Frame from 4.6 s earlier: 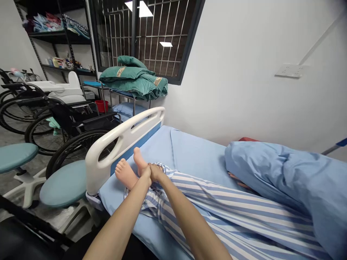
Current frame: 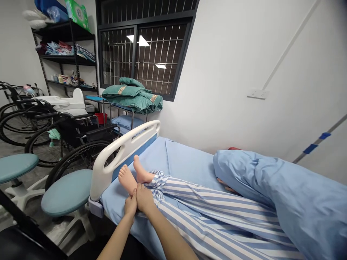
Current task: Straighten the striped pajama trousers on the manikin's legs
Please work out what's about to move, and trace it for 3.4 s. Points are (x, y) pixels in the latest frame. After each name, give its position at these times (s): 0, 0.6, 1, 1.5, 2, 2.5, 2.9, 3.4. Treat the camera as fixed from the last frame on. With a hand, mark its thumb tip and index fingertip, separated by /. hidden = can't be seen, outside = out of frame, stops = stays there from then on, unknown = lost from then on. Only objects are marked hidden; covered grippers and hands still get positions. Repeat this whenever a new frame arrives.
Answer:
manikin's bare foot: (127, 179) (128, 178) (128, 179) (127, 176) (135, 180) stops

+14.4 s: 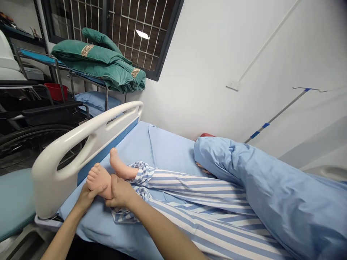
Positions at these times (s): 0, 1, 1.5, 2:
left hand: (107, 183)/(106, 177) (107, 180)/(103, 171) (105, 185)/(104, 179) (104, 185)/(100, 187)

